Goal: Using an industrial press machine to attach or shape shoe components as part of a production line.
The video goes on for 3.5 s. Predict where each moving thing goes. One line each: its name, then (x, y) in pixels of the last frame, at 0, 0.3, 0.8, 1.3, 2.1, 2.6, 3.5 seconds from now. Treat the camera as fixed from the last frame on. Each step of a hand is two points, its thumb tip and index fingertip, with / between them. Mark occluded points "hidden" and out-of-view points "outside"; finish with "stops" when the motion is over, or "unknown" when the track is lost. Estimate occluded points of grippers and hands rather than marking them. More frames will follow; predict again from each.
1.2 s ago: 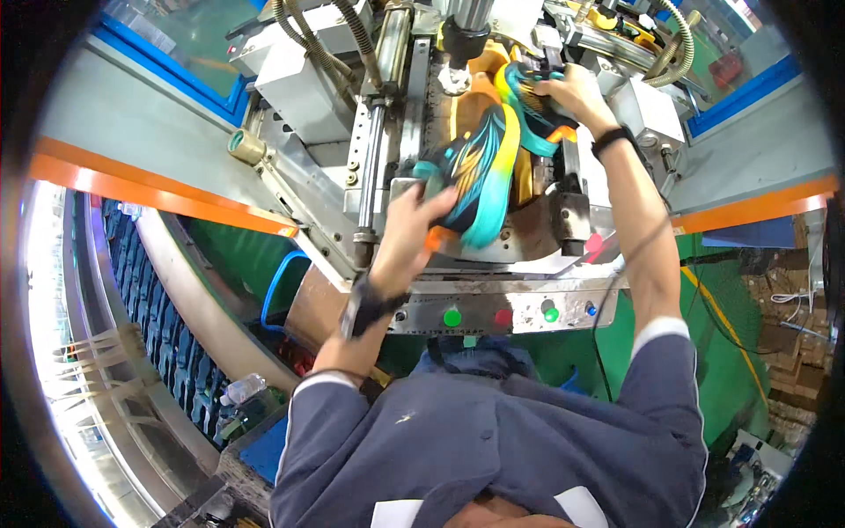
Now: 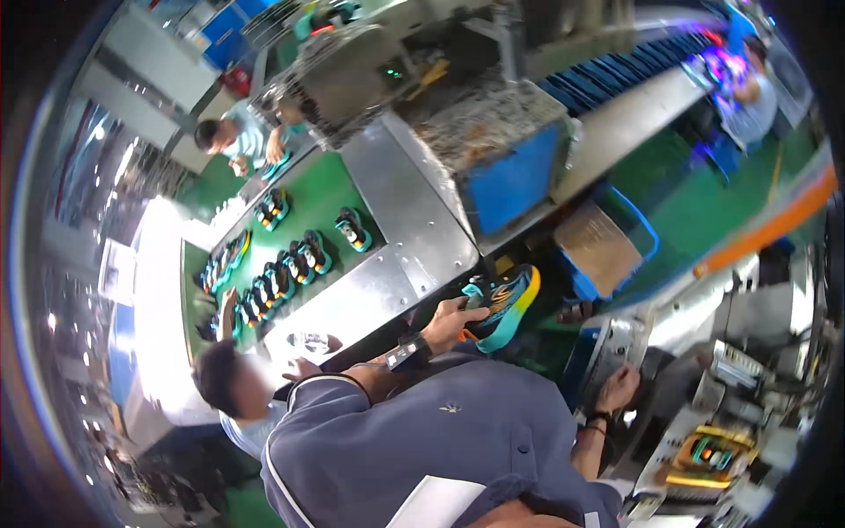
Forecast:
black sneaker with teal and yellow sole: (502, 306) (384, 235) (329, 185) hidden hidden (281, 199) (281, 199)
black sneaker with teal and yellow sole: hidden hidden (346, 23) (346, 23) (328, 18) (448, 45) (471, 113)
left hand: (485, 311)/(487, 305) (399, 251)/(402, 251) (344, 192)/(344, 198) (273, 108)/(270, 110) outside (395, 30)/(403, 27) (457, 120)/(446, 97)
right hand: (623, 370)/(626, 364) (630, 313)/(637, 308) (510, 130)/(510, 119) (523, 138)/(531, 129) (475, 133)/(477, 122) (462, 116)/(500, 76) (478, 114)/(497, 93)

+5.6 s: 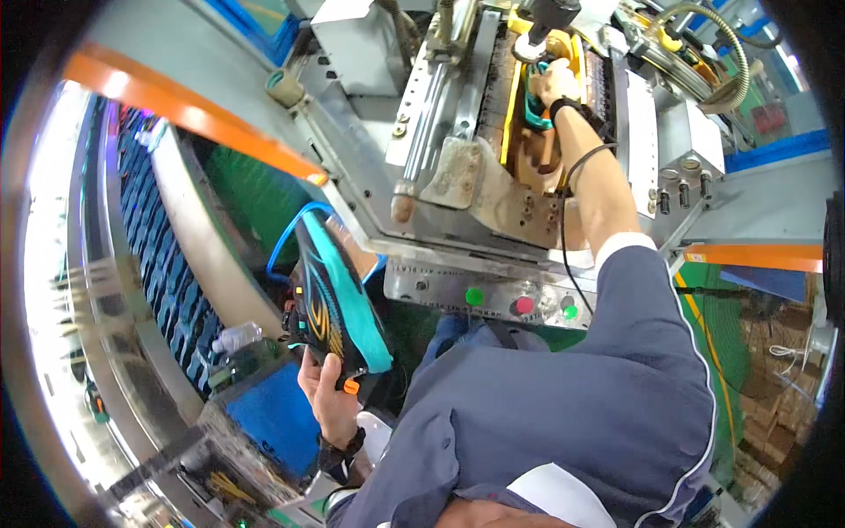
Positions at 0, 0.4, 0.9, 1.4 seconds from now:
black sneaker with teal and yellow sole: (337, 304) (361, 394) (378, 474) (361, 490)
left hand: (336, 356)/(332, 329) (375, 393)/(378, 377) (389, 456)/(392, 450) (373, 472)/(378, 475)
right hand: (537, 75)/(556, 68) (451, 263)/(445, 255) (434, 253)/(429, 244) (275, 378)/(269, 373)

